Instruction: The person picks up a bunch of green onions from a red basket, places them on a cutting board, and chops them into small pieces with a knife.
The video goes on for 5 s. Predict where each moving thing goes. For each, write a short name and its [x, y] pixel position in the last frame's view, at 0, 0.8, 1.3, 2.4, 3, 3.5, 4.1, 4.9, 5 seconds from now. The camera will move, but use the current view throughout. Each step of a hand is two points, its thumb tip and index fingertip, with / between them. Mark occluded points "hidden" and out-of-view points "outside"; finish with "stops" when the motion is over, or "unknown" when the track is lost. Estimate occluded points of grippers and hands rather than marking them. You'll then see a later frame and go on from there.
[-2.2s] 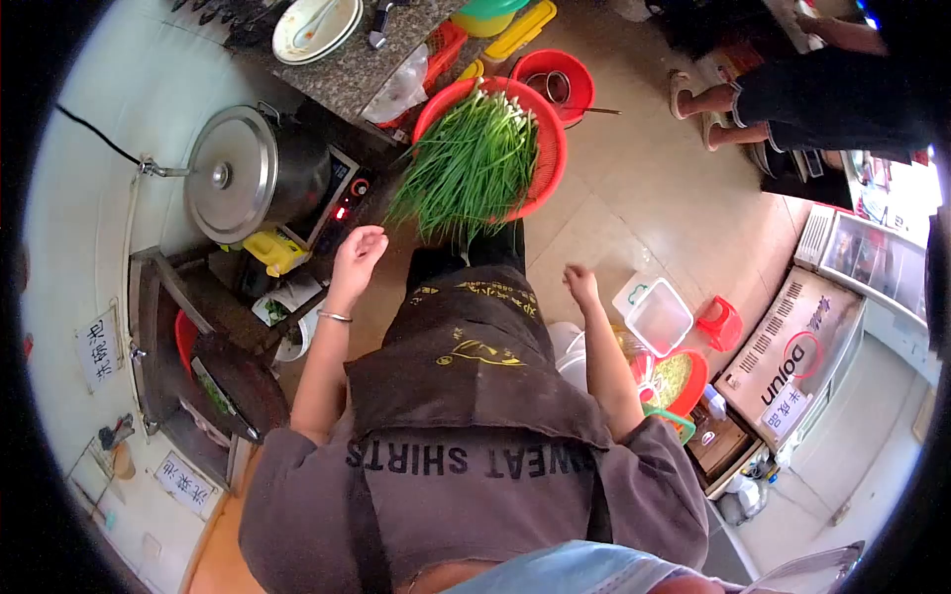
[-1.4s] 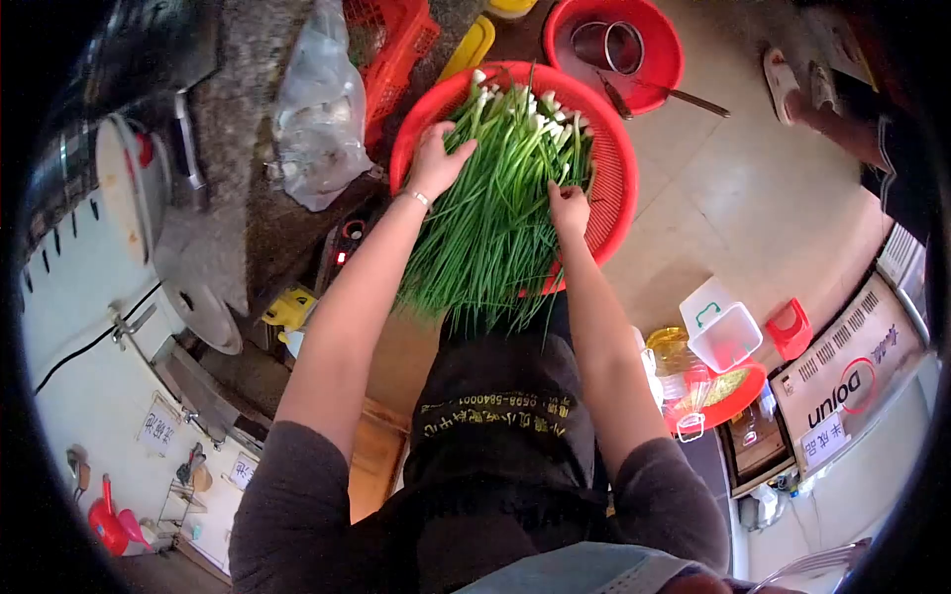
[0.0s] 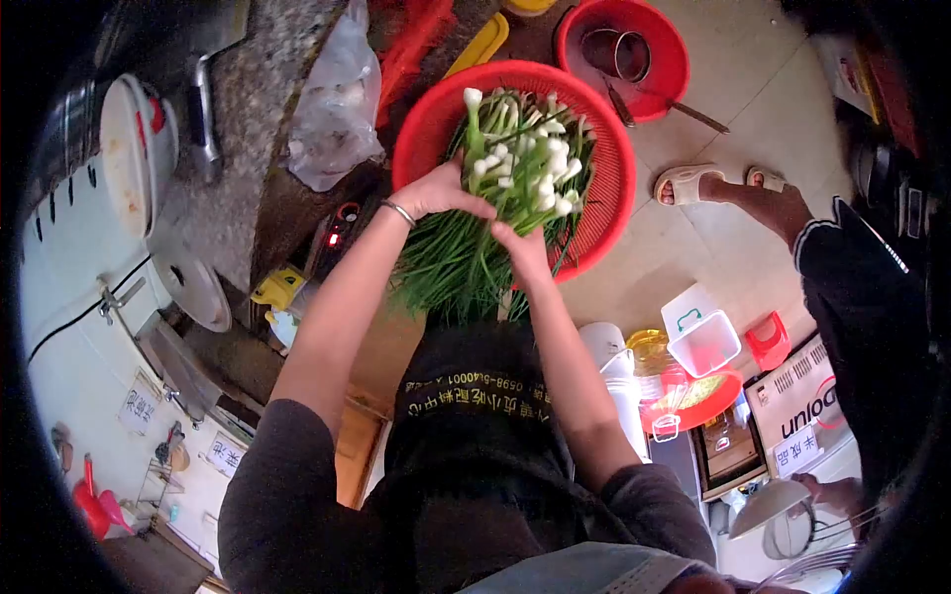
bunch of green onions: [498, 200] [452, 518] outside [283, 491] [284, 474] [283, 496] [291, 476] stops
left hand: [493, 215]/[494, 149] outside/[460, 583] outside [244, 519]/[227, 488] [242, 502]/[229, 483] [254, 542]/[226, 500] [269, 575]/[259, 561] [469, 583]/[467, 574] [486, 576]/[485, 566]
right hand: [490, 225]/[509, 197] [465, 495]/[474, 475] outside [254, 517]/[266, 490] [287, 490]/[282, 475] [276, 518]/[280, 508] [275, 496]/[279, 483] [273, 477]/[268, 473] [292, 484]/[287, 477]

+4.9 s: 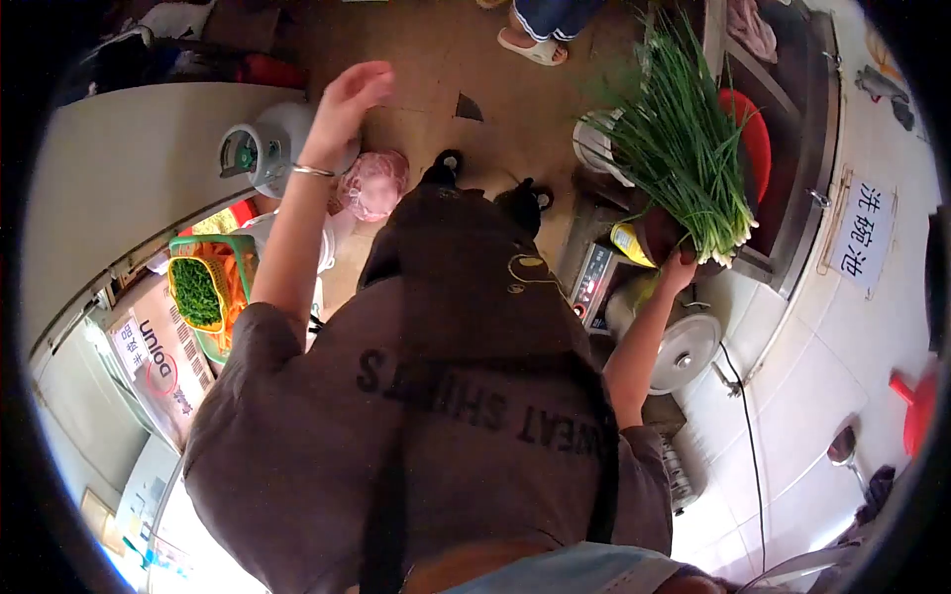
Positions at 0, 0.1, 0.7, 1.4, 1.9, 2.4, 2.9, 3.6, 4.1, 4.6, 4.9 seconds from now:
left hand: [384, 79]/[389, 68] [346, 84]/[353, 78] [417, 166]/[421, 164] [478, 168]/[481, 167] [476, 165]/[479, 167] [461, 187]/[465, 188] [387, 218]/[393, 211] [570, 141]/[569, 138] [757, 230]/[770, 209] [719, 232]/[754, 205] [700, 226]/[754, 218]
right hand: [682, 250]/[686, 251] [670, 238]/[672, 238] [516, 193]/[518, 190] [512, 169]/[517, 167] [522, 149]/[529, 149] [588, 143]/[606, 139] [468, 277]/[467, 265] [588, 296]/[587, 291] [673, 253]/[682, 260] [695, 228]/[696, 219] [695, 229]/[696, 217]

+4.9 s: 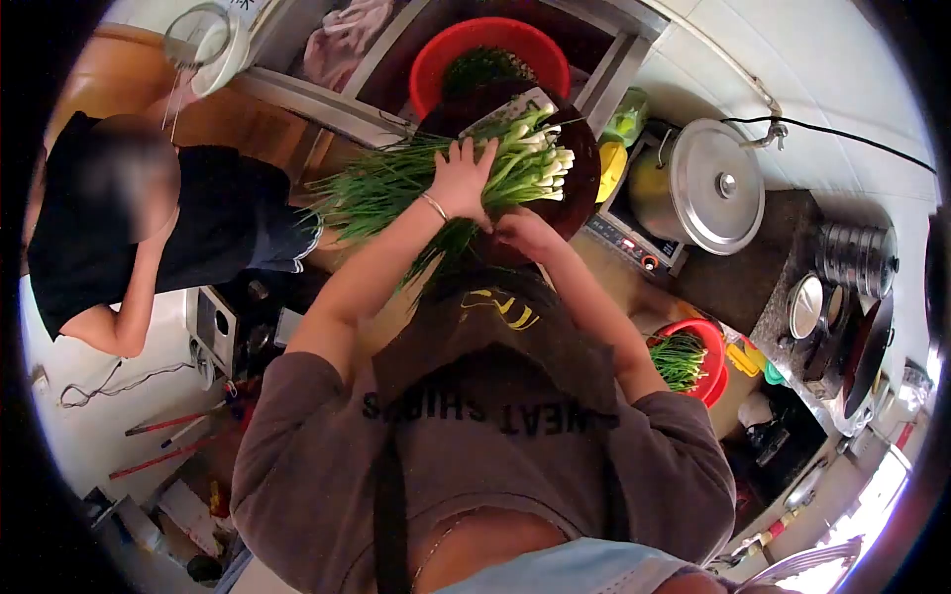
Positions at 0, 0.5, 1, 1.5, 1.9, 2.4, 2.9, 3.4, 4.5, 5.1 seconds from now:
bunch of green onions: [464, 181] [458, 178] [447, 173] [446, 170] [446, 179] [451, 174] [443, 167] [446, 161] [460, 156] [458, 154]
single green onion stalk: hidden hidden hidden hidden hidden hidden hidden hidden [493, 180] [543, 208]
left hand: [486, 229]/[493, 139] [477, 196]/[490, 126] [479, 206]/[487, 126] [481, 207]/[490, 129] [479, 213]/[487, 128] [476, 211]/[492, 127] [469, 175]/[490, 111] [465, 162]/[490, 109] [475, 166]/[486, 109] [474, 164]/[485, 110]
right hand: [498, 224]/[491, 212] [498, 210]/[496, 199] [500, 188]/[495, 186] [515, 184]/[504, 185] [506, 180]/[489, 175] [498, 170]/[487, 167] [489, 177]/[488, 167] [491, 172]/[490, 171] [505, 183]/[516, 171] [538, 214]/[544, 216]

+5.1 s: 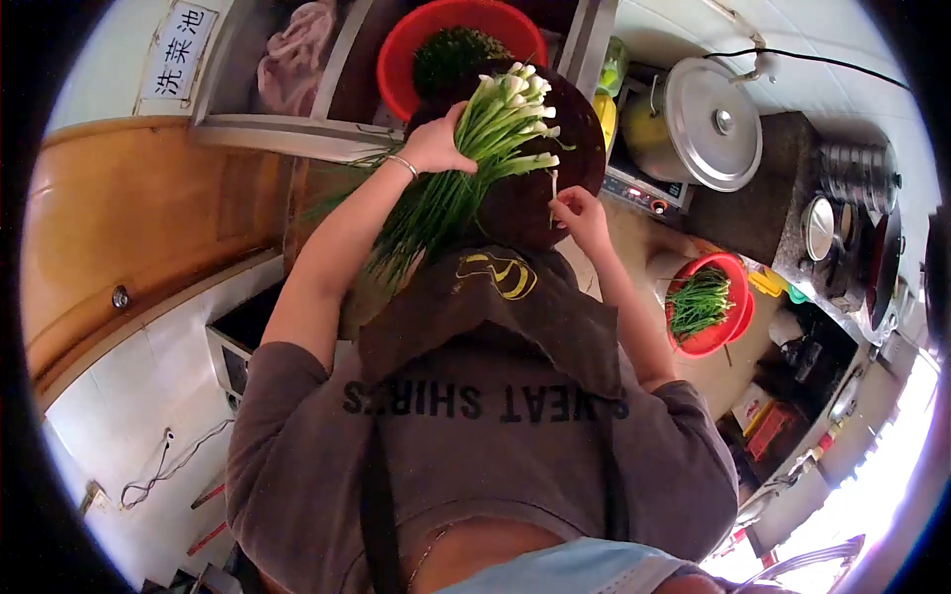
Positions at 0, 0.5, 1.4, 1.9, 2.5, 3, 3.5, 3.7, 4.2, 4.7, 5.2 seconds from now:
bunch of green onions: [453, 163] [464, 177] [457, 185] [457, 185] [466, 188] [447, 187] [461, 186] [467, 184] [481, 182] [480, 186] [459, 179]
single green onion stalk: [554, 196] [570, 214] [549, 209] [461, 136] hidden hidden hidden hidden hidden hidden hidden
left hand: [473, 168]/[468, 106] [495, 188]/[480, 108] [536, 222]/[530, 222] [474, 142]/[459, 138] [500, 171]/[485, 105] [491, 158]/[483, 116] [495, 167]/[483, 115] [494, 161]/[485, 113] [483, 136]/[484, 116] [481, 128]/[476, 113] [476, 131]/[477, 104]
right hand: [551, 204]/[557, 204] [572, 209]/[572, 195] [605, 200]/[597, 193] [598, 223]/[593, 214] [545, 155]/[543, 156] [541, 148]/[536, 150] [562, 159]/[556, 156] [550, 146]/[545, 145] [603, 202]/[601, 190] [647, 270]/[646, 269] [584, 253]/[581, 250]

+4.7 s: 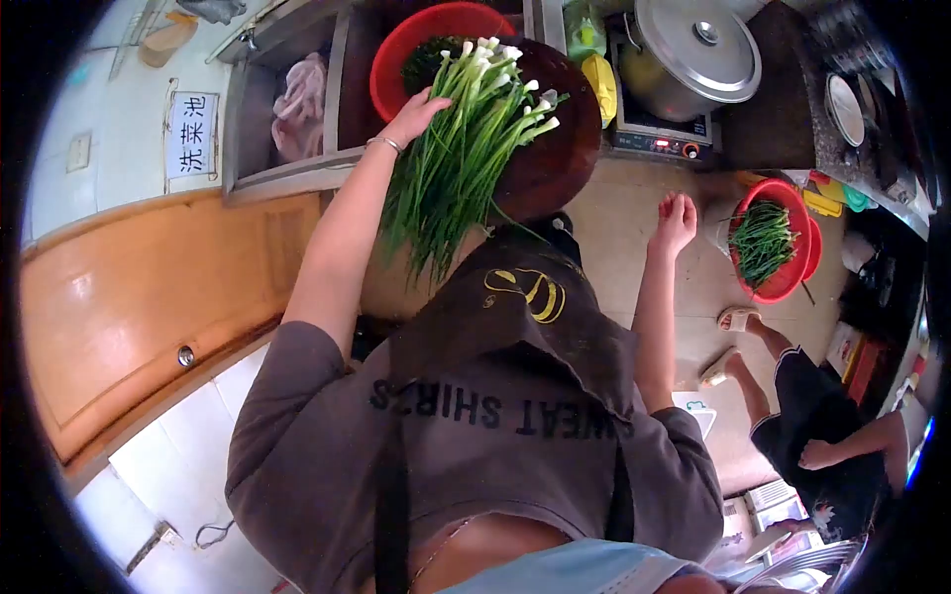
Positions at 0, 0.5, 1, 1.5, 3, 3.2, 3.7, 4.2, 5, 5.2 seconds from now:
bunch of green onions: [461, 146] [455, 147] [467, 152] [455, 149] [431, 129] [429, 126] [440, 125] [473, 142] stops
steel cleaver: hidden hidden hidden hidden [453, 151] [463, 129] [475, 123] [559, 131] [480, 199] [464, 197]
left hand: [451, 98]/[447, 91] [451, 105]/[448, 85] [492, 173]/[457, 87] [456, 145]/[441, 87] [428, 121]/[429, 79] [424, 119]/[429, 81] [424, 120]/[428, 82] [461, 163]/[441, 92] [445, 164]/[449, 86] [433, 157]/[455, 81]
right hand: [679, 195]/[679, 195] [612, 201]/[610, 201] [502, 147]/[499, 150] [497, 150]/[498, 148] [449, 121]/[450, 129] [459, 138]/[471, 142] [459, 143]/[489, 141] [552, 186]/[569, 185] [512, 256]/[523, 239] [489, 255]/[500, 239]

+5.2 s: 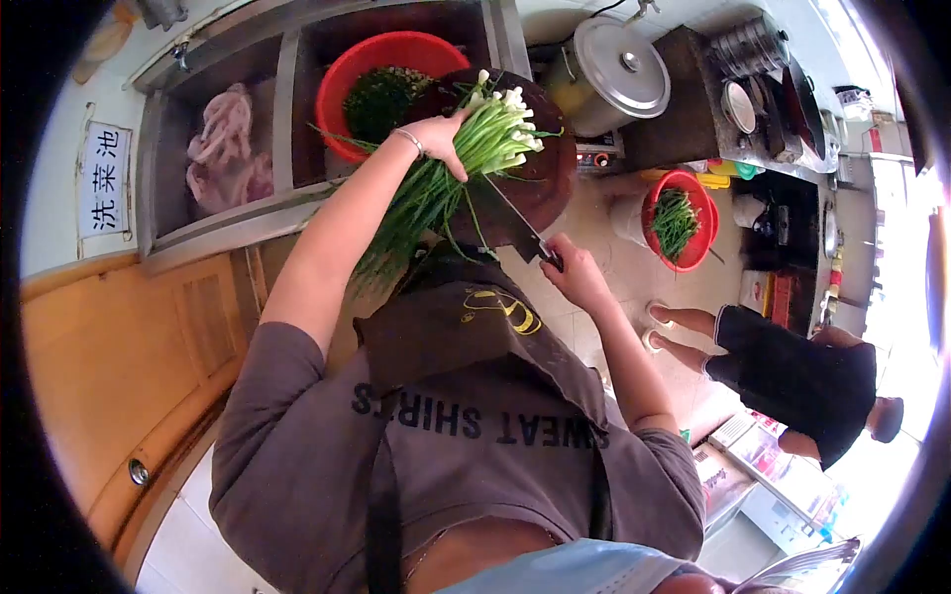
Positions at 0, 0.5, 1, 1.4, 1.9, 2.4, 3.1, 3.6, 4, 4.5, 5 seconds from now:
bunch of green onions: [446, 175] [430, 178] [430, 178] [430, 178] [430, 178] [441, 174] [446, 181] [457, 162] stops
steel cleaver: [508, 217] [577, 199] [564, 109] [558, 121] [563, 118] [559, 117] [550, 117] [553, 114] [561, 113] [558, 117] [568, 106]
left hand: [462, 181]/[469, 107] [509, 198]/[515, 159] [504, 213]/[508, 200] [493, 72]/[481, 76] [498, 78]/[485, 68] [536, 176]/[511, 104] [486, 110]/[479, 111] [488, 68]/[485, 70] [450, 110]/[449, 99] [468, 104]/[459, 101] [478, 93]/[470, 89]
right hand: [544, 266]/[550, 251] [614, 251]/[618, 236] [590, 148]/[595, 134] [581, 164]/[583, 149] [585, 159]/[587, 144] [574, 161]/[574, 145] [567, 160]/[568, 142] [566, 162]/[567, 145] [571, 157]/[573, 142] [571, 158]/[573, 142] [579, 150]/[581, 135]

